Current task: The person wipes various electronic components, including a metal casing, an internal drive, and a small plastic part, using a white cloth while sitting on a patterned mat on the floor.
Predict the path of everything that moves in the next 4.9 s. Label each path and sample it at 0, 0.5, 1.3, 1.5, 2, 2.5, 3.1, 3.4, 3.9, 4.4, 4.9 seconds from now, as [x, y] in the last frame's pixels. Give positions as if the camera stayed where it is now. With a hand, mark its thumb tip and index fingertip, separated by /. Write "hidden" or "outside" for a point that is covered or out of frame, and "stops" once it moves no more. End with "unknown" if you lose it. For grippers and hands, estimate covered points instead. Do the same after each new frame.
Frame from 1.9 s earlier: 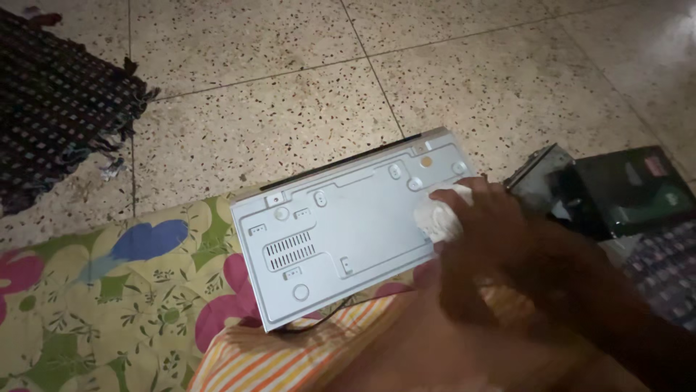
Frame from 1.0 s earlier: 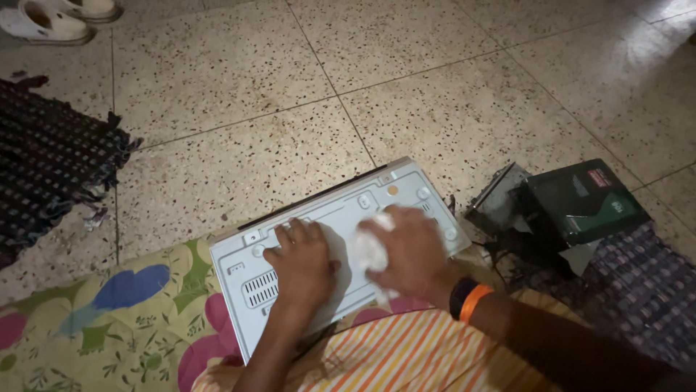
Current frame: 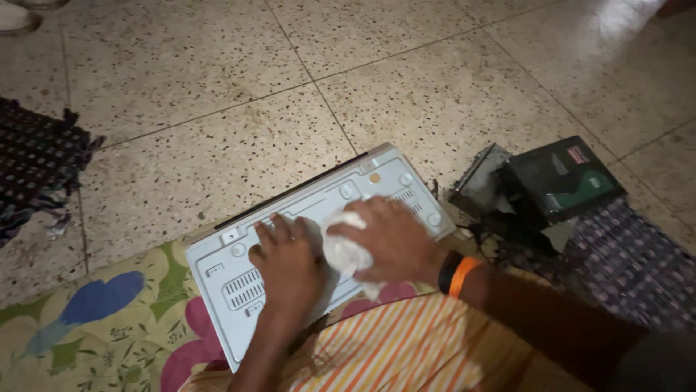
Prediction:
white cloth: [348, 250] [379, 249] [383, 248] [403, 213] [402, 224] [398, 244] [398, 281] [398, 282] [395, 277] [392, 274] [391, 272]
silver metal DVD player: [318, 248] [318, 248] [318, 248] [318, 248] [318, 248] [315, 251] [303, 199] [293, 187] [273, 172] [276, 168] [264, 168]
left hand: [320, 260]/[296, 216] [320, 263]/[297, 217] [320, 262]/[298, 220] [317, 264]/[298, 220] [321, 261]/[306, 221] [363, 303]/[329, 229] [336, 237]/[302, 174] [320, 219]/[292, 160] [291, 197]/[275, 153] [303, 181]/[279, 150] [294, 183]/[275, 157]
right hand: [358, 274]/[333, 229] [382, 278]/[362, 227] [386, 274]/[370, 223] [394, 237]/[396, 191] [395, 246]/[392, 198] [395, 272]/[387, 221] [404, 308]/[385, 258] [405, 309]/[385, 261] [403, 303]/[385, 259] [401, 300]/[382, 255] [401, 298]/[384, 255]

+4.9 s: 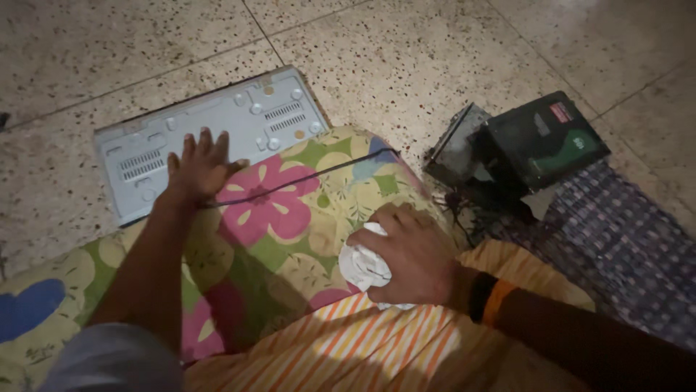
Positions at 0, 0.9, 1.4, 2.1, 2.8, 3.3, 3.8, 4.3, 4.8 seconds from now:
white cloth: [364, 262] [360, 264] [361, 264] [366, 258] [365, 266] [379, 288] [359, 262] [365, 287] [426, 229]
black power cord: [304, 177] [273, 150] [316, 154] [328, 137] [208, 134] [261, 106] stops
black and green set-top box: [545, 142] [545, 142] [545, 142] [545, 142] [545, 142] [545, 142] [557, 140] [320, 206] [335, 212]
left hand: [249, 161]/[224, 131] [129, 141]/[136, 140] [258, 171]/[259, 139] [273, 137]/[275, 141] [86, 189]/[98, 198] [500, 207]/[459, 112] [539, 187]/[521, 108] [319, 272]/[297, 172] [330, 282]/[309, 179]
right hand: [377, 290]/[356, 243] [373, 295]/[350, 245] [373, 295]/[350, 245] [378, 292]/[355, 241] [378, 296]/[355, 246] [371, 296]/[358, 247] [368, 289]/[353, 243] [370, 334]/[339, 310] [426, 255]/[414, 194]

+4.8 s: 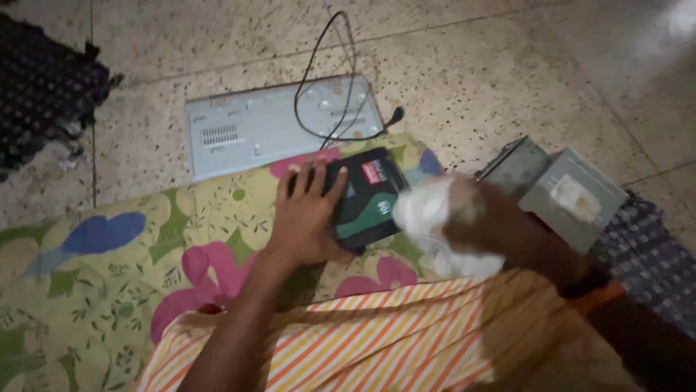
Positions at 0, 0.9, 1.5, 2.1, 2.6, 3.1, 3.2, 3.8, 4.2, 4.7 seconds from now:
white cloth: [437, 223] [323, 227] [318, 204] [293, 224] [297, 201] [351, 184] [360, 184] [346, 201] [329, 186] [315, 195]
black and green set-top box: [359, 201] [336, 203] [338, 205] [339, 198] [334, 203] stops
left hand: [348, 263]/[340, 170] [271, 164]/[282, 162] [246, 165]/[266, 164] [232, 164]/[255, 158] [238, 162]/[258, 156] [253, 160]/[271, 154] [255, 159]/[272, 154] [260, 162]/[277, 158] [246, 162]/[264, 158] [238, 165]/[254, 158]
right hand: [435, 246]/[430, 191] [335, 261]/[315, 216] [320, 244]/[303, 191] [300, 255]/[279, 201] [301, 227]/[288, 174] [347, 213]/[349, 160] [352, 206]/[358, 154] [344, 232]/[345, 176] [324, 222]/[320, 165] [318, 234]/[306, 174]

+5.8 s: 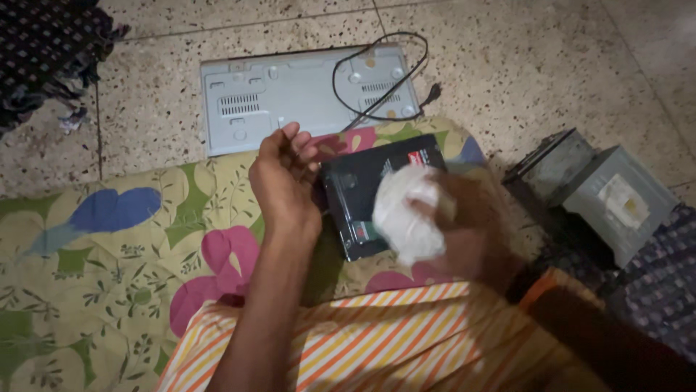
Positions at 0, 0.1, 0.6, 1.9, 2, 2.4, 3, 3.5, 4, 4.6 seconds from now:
white cloth: [408, 213] [421, 196] [373, 187] [354, 244] [342, 240] [393, 136] [334, 221] [403, 136] [399, 216] [346, 148]
left hand: [276, 138]/[295, 132] [275, 138]/[294, 132] [280, 137]/[297, 132] [266, 136]/[284, 130] [261, 136]/[277, 130] [249, 134]/[266, 128] [241, 136]/[256, 129] [248, 134]/[265, 131] [252, 133]/[267, 127] [261, 130]/[277, 125]
right hand: [411, 253]/[413, 196] [418, 232]/[429, 175] [374, 230]/[371, 163] [356, 295]/[346, 230] [344, 291]/[324, 226] [381, 166]/[402, 109] [333, 266]/[323, 201] [391, 156]/[416, 103] [389, 258]/[399, 195] [344, 179]/[355, 115]

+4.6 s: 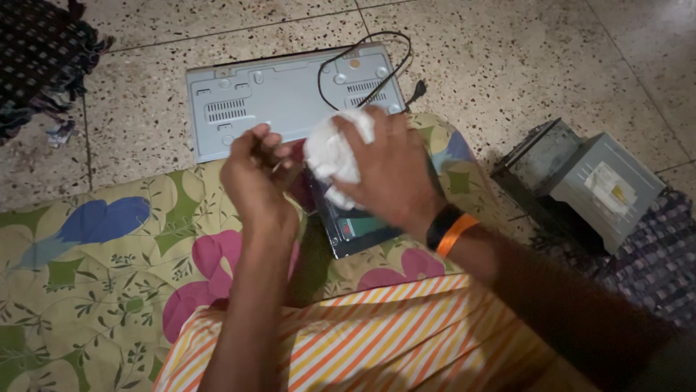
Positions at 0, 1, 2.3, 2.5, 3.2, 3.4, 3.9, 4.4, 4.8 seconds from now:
white cloth: [337, 152] [493, 191] [444, 164] [411, 184] [354, 210] [353, 196] [448, 154] [577, 94] [423, 172]
black and green set-top box: [375, 195] [384, 190] [370, 185] [373, 181] [389, 159] [375, 161] [362, 175] [420, 153] [372, 158]
left hand: [250, 137]/[266, 131] [372, 247]/[374, 175] [287, 116]/[365, 137] [286, 118]/[364, 137] [267, 127]/[347, 136] [266, 125]/[337, 134] [410, 196]/[380, 126] [413, 192]/[377, 132] [384, 190]/[356, 123]
right hand: [336, 184]/[344, 120] [484, 187]/[509, 165] [417, 195]/[438, 136] [393, 227]/[403, 157] [354, 263]/[344, 195] [366, 240]/[358, 172] [434, 169]/[462, 113] [568, 107]/[593, 64] [423, 192]/[442, 132]

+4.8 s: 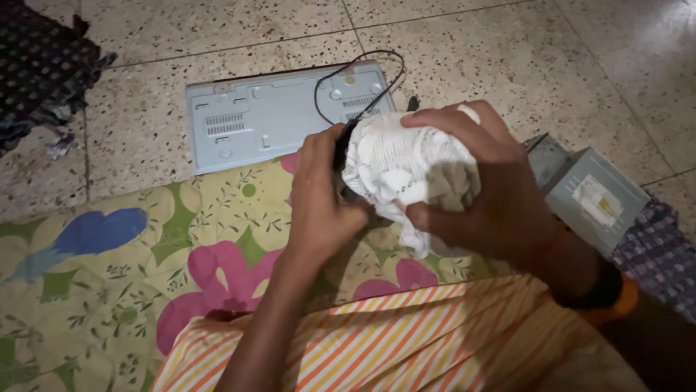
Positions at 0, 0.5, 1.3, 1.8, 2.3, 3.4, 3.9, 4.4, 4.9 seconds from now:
white cloth: [413, 174] [420, 175] [500, 127] [374, 236] [415, 200] [403, 205] [366, 183] [343, 197] [340, 201]
black and green set-top box: [364, 161] [370, 171] [399, 162] [351, 156] [334, 184] [371, 214] [367, 215] [373, 219] [376, 216]
left hand: [376, 193]/[349, 128] [392, 201]/[359, 129] [392, 183]/[347, 117] [341, 154]/[277, 136] [306, 177]/[289, 184] [318, 172]/[320, 158] [285, 152]/[310, 152] [283, 146]/[312, 155] [281, 141]/[311, 153]
right hand: [414, 194]/[430, 136] [412, 195]/[423, 127] [485, 133]/[503, 107] [372, 275]/[375, 211] [405, 213]/[424, 163] [389, 245]/[395, 187] [361, 211]/[356, 158] [344, 231]/[330, 176] [342, 235]/[330, 180]

